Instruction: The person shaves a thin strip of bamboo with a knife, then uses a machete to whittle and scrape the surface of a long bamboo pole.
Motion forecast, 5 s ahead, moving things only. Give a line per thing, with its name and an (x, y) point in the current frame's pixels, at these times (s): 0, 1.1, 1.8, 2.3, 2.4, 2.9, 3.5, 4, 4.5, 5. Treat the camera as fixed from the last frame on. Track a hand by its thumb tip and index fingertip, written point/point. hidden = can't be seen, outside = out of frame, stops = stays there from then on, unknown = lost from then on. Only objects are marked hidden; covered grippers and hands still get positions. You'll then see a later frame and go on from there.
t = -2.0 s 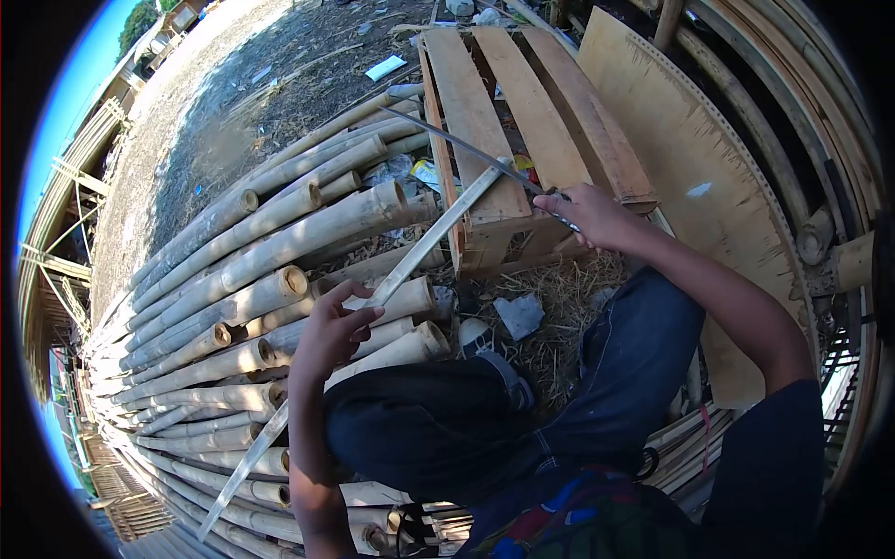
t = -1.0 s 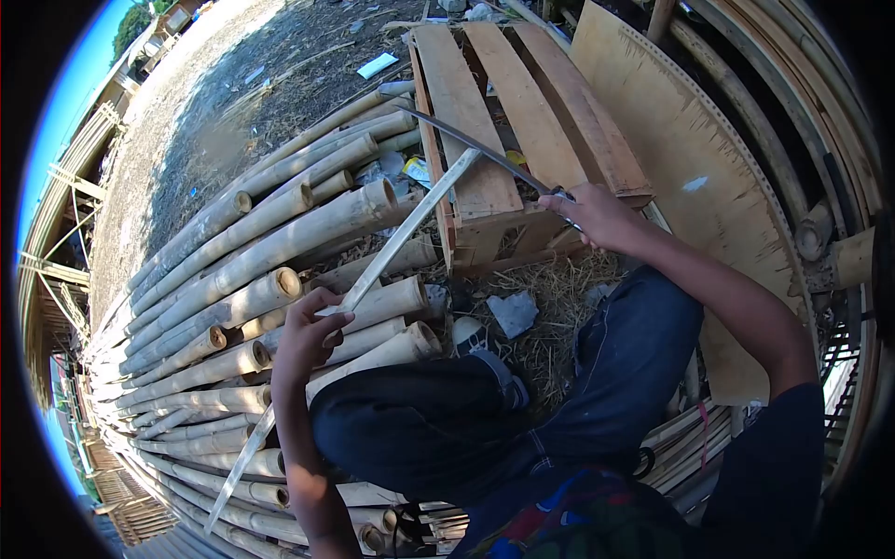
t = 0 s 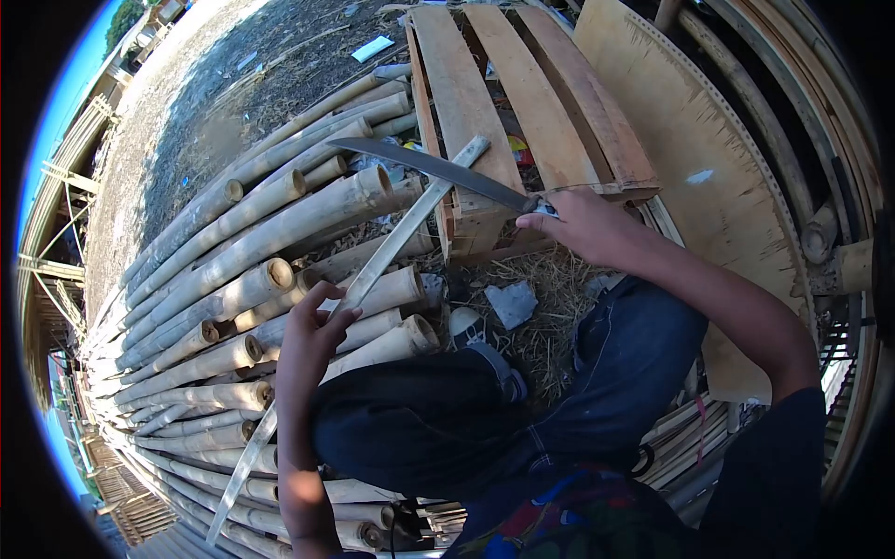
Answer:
long thin bamboo strip: (354, 295) (348, 301) (349, 295) (357, 273) (362, 265) (357, 285) (358, 256) (395, 181) (423, 159) (422, 195)
long-bladed machete: (456, 175) (463, 156) (441, 177) (445, 153) (424, 187) (473, 148) (536, 101) (628, 58) (606, 82) (658, 94)
left hand: (357, 313)/(344, 302) (354, 309)/(342, 300) (358, 306)/(344, 296) (369, 284)/(353, 270) (372, 277)/(358, 265) (365, 298)/(352, 291) (365, 272)/(352, 260) (468, 160)/(456, 151) (479, 144)/(463, 134) (484, 171)/(461, 154)
right hand: (519, 217)/(547, 216) (513, 197)/(553, 229) (503, 211)/(547, 237) (491, 200)/(541, 227) (488, 212)/(536, 224) (519, 198)/(564, 219) (598, 192)/(619, 219) (643, 127)/(650, 144) (640, 165)/(643, 161) (668, 158)/(668, 154)

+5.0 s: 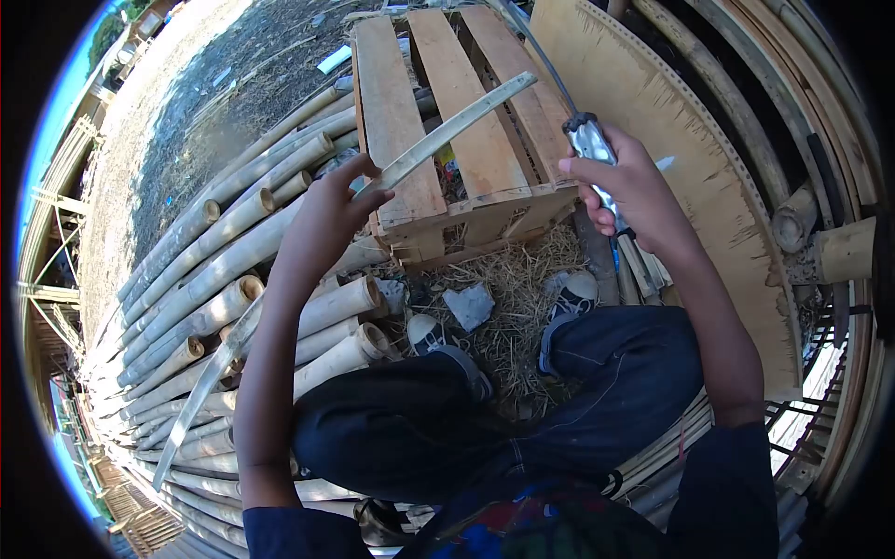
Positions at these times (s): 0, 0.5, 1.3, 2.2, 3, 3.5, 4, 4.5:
long thin bamboo strip: (336, 221) (322, 264) (332, 283) (336, 297) (341, 285) (337, 293) (333, 295) (334, 288)
long-bladed machete: (559, 87) (455, 159) (427, 189) (478, 129) (413, 208) (429, 208) (418, 213) (504, 136)
left hand: (389, 192)/(372, 177) (383, 222)/(365, 211) (391, 230)/(364, 250) (387, 243)/(365, 251) (390, 246)/(368, 252) (381, 250)/(360, 268) (382, 244)/(360, 268) (373, 254)/(349, 274)
right hand: (572, 156)/(579, 150) (518, 220)/(539, 227) (495, 244)/(535, 257) (511, 197)/(543, 227) (485, 249)/(529, 259) (498, 255)/(540, 263) (496, 243)/(526, 241) (543, 185)/(567, 216)

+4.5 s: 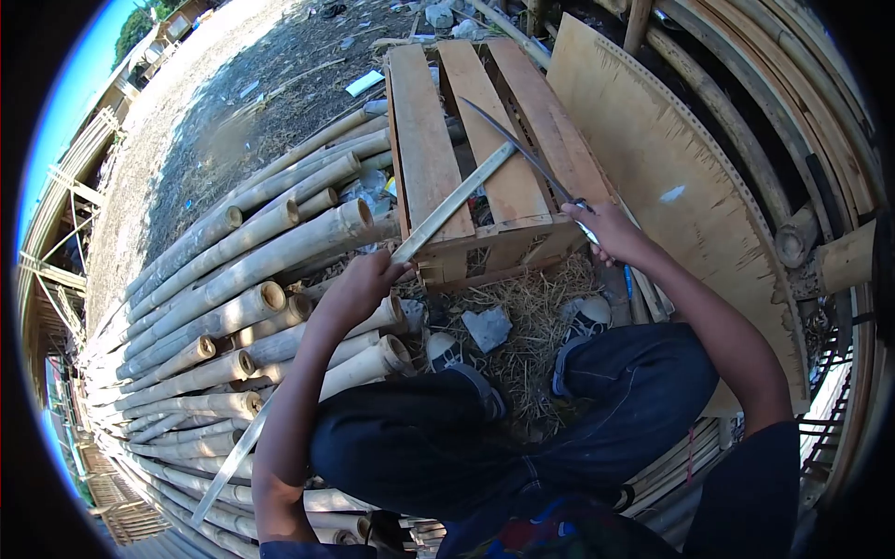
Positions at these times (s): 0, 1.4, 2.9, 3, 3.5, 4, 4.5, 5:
long thin bamboo strip: (366, 293) (358, 303) (408, 261) (412, 262) (412, 260) (411, 264) (405, 272) (402, 273)
long-bladed machete: (533, 162) (535, 127) (493, 171) (453, 203) (464, 195) (456, 207) (450, 227) (452, 233)
left hand: (408, 263)/(382, 282) (365, 364)/(357, 347) (410, 273)/(397, 278) (406, 279)/(399, 281) (418, 267)/(402, 280) (418, 271)/(401, 282) (413, 277)/(396, 291) (409, 278)/(392, 289)
right hand: (567, 208)/(587, 237) (579, 186)/(590, 227) (534, 225)/(560, 264) (517, 258)/(554, 282) (525, 250)/(559, 269) (521, 256)/(562, 267) (528, 266)/(565, 276) (525, 270)/(563, 288)

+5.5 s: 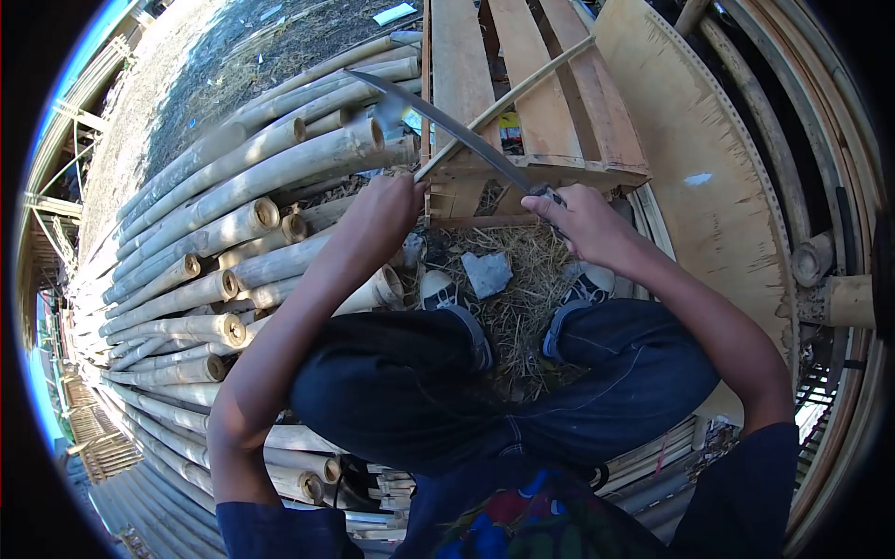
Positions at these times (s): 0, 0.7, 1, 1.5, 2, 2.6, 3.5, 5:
long-bladed machete: (464, 134) (486, 126) (541, 95) (574, 90) (568, 90) (464, 140) (546, 95) (569, 89)
left hand: (429, 186)/(404, 202) (429, 189)/(409, 198) (417, 199)/(399, 205) (416, 200)/(397, 208) (422, 197)/(402, 206) (420, 198)/(400, 206) (408, 206)/(390, 214) (415, 203)/(394, 214)
right hand: (532, 197)/(570, 234) (545, 172)/(571, 216) (558, 143)/(579, 187) (591, 141)/(604, 179) (593, 156)/(614, 187) (527, 206)/(557, 211) (572, 154)/(594, 194) (596, 132)/(617, 183)

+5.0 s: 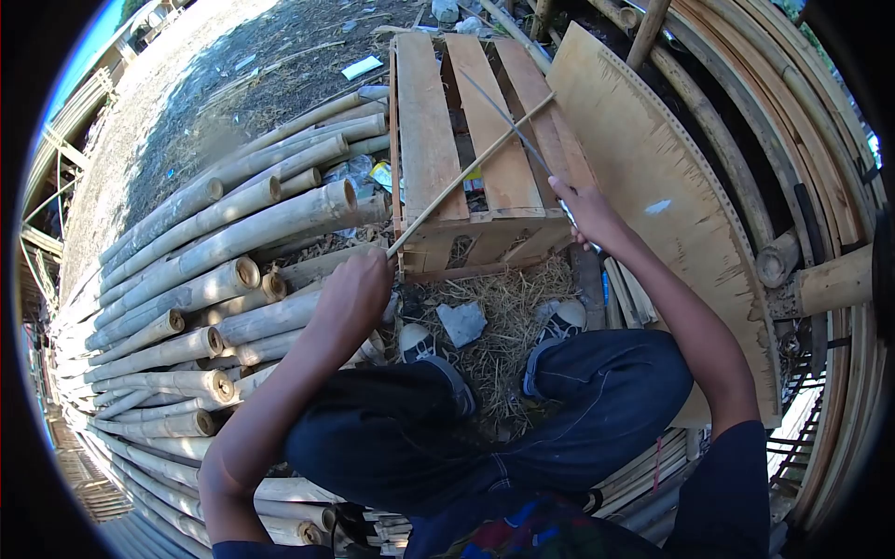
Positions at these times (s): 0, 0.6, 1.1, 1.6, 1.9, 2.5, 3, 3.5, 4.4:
long-bladed machete: (526, 143) (459, 199) (451, 207) (447, 201) (454, 196) (542, 141) (564, 139) (556, 144) (581, 125)
right hand: (553, 181)/(576, 226) (530, 241)/(568, 256) (521, 251)/(559, 263) (517, 240)/(563, 258) (522, 225)/(565, 256) (560, 170)/(579, 214) (579, 168)/(599, 208) (581, 178)/(593, 220) (608, 171)/(629, 203)

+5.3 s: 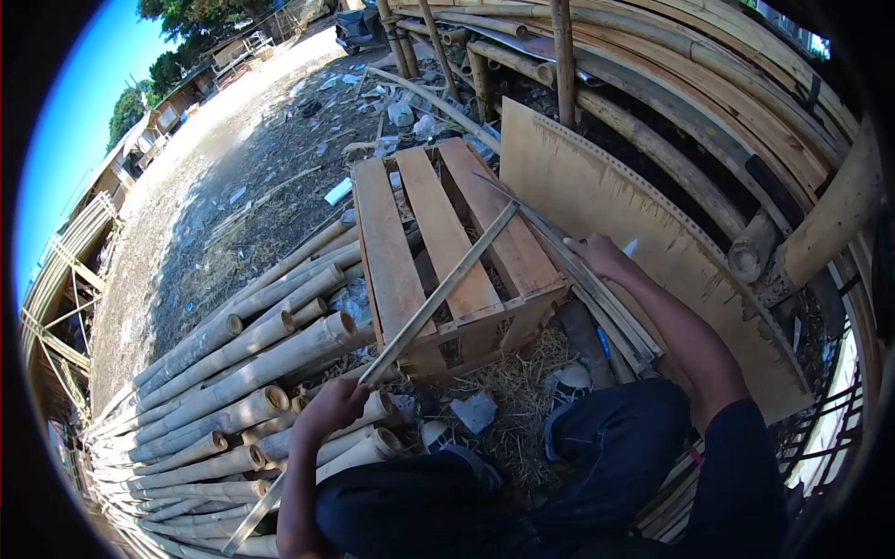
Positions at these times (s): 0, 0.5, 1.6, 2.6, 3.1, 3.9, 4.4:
long thin bamboo strip: (383, 361) (380, 366) (333, 278) (437, 327) (434, 318) (417, 301) (409, 292)
long-bladed machete: (531, 212) (465, 286) (506, 157) (458, 239) (474, 234) (452, 236) (439, 273)
left hand: (372, 386)/(361, 409) (372, 386)/(362, 410) (322, 287)/(315, 284) (423, 380)/(419, 400) (463, 470)/(481, 471) (408, 411)/(412, 410) (391, 394)/(374, 386)
right hand: (566, 242)/(591, 260) (524, 308)/(560, 310) (545, 210)/(567, 240) (476, 298)/(502, 302) (486, 287)/(513, 294) (494, 310)/(517, 313) (493, 333)/(514, 325)

